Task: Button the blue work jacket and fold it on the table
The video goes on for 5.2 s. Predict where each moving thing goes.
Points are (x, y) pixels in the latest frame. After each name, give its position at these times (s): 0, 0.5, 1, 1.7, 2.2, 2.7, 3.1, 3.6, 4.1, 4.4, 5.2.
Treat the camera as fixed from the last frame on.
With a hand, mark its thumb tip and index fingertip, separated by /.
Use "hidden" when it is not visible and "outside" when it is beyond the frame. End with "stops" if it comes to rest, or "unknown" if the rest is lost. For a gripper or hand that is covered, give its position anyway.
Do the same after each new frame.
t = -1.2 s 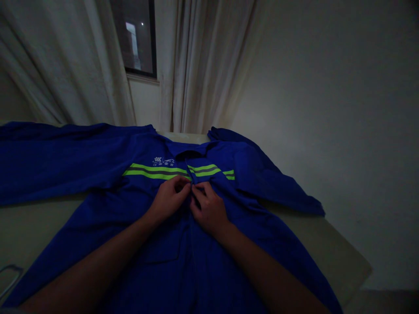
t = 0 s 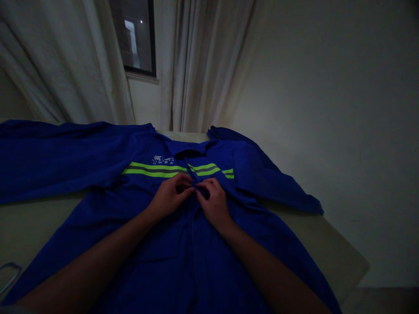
blue work jacket with green stripes: (194, 203) (194, 204) (195, 204) (194, 204) (194, 203) (192, 203) (193, 204) (193, 205) (197, 206) (200, 205) (206, 207)
left hand: (194, 188)/(192, 182) (192, 186)/(192, 183) (190, 189)/(194, 187) (191, 188)/(192, 184) (193, 185)/(192, 182) (192, 184)/(185, 180) (192, 184)/(186, 181) (185, 205)/(184, 202) (188, 211)/(195, 203) (195, 225)/(198, 223) (198, 221)/(203, 226)
right hand: (198, 190)/(195, 187) (197, 190)/(197, 186) (199, 189)/(196, 185) (197, 188)/(196, 185) (198, 187)/(193, 189) (194, 190)/(190, 189) (195, 190)/(194, 188) (201, 208)/(195, 206) (204, 220)/(200, 214) (210, 216)/(209, 212) (209, 214)/(211, 214)

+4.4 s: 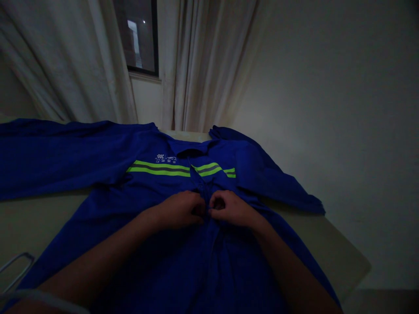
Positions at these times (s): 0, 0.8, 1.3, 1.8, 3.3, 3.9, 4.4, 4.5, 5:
left hand: (197, 222)/(200, 220) (200, 218)/(205, 223) (201, 216)/(205, 218) (201, 215)/(207, 218) (192, 219)/(195, 223) (192, 220)/(195, 221) (190, 216)/(193, 221) (191, 217)/(193, 221) (194, 222)/(195, 222)
right hand: (212, 214)/(211, 210) (211, 211)/(213, 212) (209, 212)/(210, 211) (209, 220)/(209, 213) (207, 226)/(205, 221) (204, 221)/(205, 218) (203, 217)/(206, 214) (202, 218)/(205, 215) (203, 223)/(202, 220)

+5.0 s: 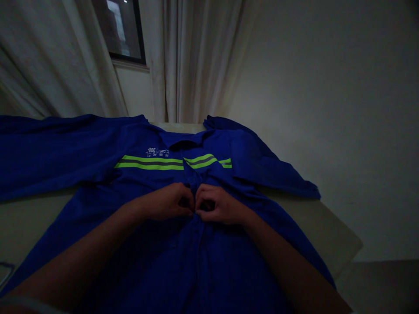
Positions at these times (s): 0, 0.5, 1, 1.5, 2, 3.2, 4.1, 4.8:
left hand: (190, 215)/(191, 215) (188, 215)/(190, 216) (192, 213)/(192, 214) (192, 208)/(191, 207) (196, 207)/(192, 206) (194, 208)/(188, 206) stops

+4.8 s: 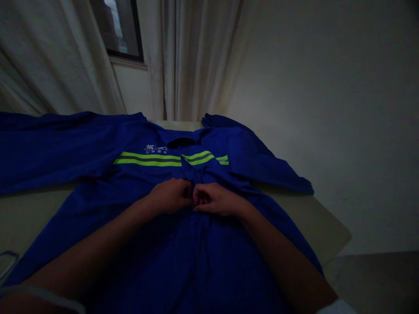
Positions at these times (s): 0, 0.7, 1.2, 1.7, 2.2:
blue work jacket with green stripes: (193, 196) (191, 223) (196, 223) (202, 221) (202, 224)
left hand: (191, 202)/(186, 199) (176, 257)/(187, 234) (190, 268)/(198, 255) (198, 252)/(200, 257) (199, 258)/(208, 257)
right hand: (195, 212)/(196, 204) (200, 263)/(199, 251) (205, 283)/(208, 265) (211, 258)/(217, 257) (220, 254)/(218, 258)

